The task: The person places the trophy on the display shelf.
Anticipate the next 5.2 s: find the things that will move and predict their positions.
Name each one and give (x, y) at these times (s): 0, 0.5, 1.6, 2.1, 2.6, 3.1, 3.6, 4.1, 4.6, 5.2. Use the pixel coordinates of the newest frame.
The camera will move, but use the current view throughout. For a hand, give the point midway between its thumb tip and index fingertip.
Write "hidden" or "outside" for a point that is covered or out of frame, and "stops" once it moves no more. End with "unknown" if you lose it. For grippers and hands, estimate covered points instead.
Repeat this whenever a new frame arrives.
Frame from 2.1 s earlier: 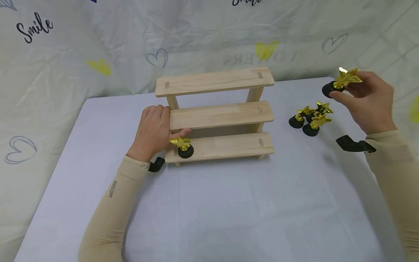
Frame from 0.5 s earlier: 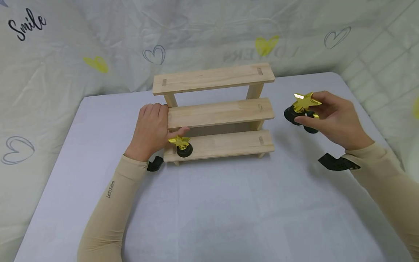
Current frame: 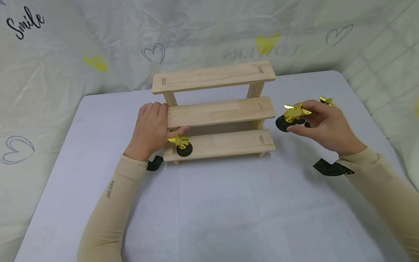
gold star trophy with black base: (291, 117) (274, 131) (253, 139) stops
right hand: (299, 122) (283, 136) (261, 143) (261, 142) (261, 142) (269, 139) (295, 125) (330, 99) (345, 88) (347, 96)

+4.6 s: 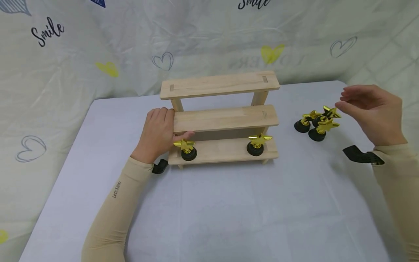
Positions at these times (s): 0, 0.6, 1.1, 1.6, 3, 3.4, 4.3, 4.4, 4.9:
right hand: (349, 97) (350, 105) (345, 117) (332, 126) (323, 134) stops

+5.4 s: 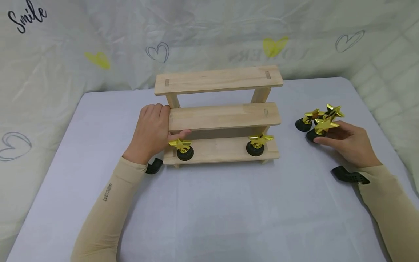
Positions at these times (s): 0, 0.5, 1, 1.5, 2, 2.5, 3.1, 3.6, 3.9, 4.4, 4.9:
gold star trophy with black base: (320, 130) (320, 130) (321, 129) (324, 127) (325, 122) (323, 118) (314, 108) (299, 99) (282, 97) (255, 96) (229, 96)
right hand: (326, 135) (326, 134) (326, 133) (332, 129) (330, 127) (328, 123) (320, 115) (303, 106) (287, 103) (261, 101) (235, 101)

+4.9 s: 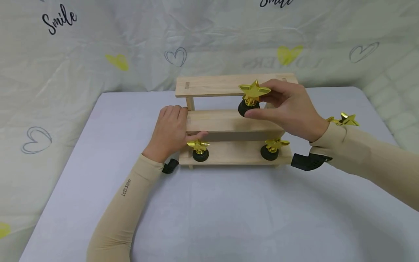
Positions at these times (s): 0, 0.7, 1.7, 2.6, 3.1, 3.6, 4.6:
gold star trophy with black base: (251, 100) (223, 101) (201, 109) (198, 116) stops
right hand: (256, 105) (226, 106) (204, 113) (201, 120) (200, 120) (201, 120) (208, 117)

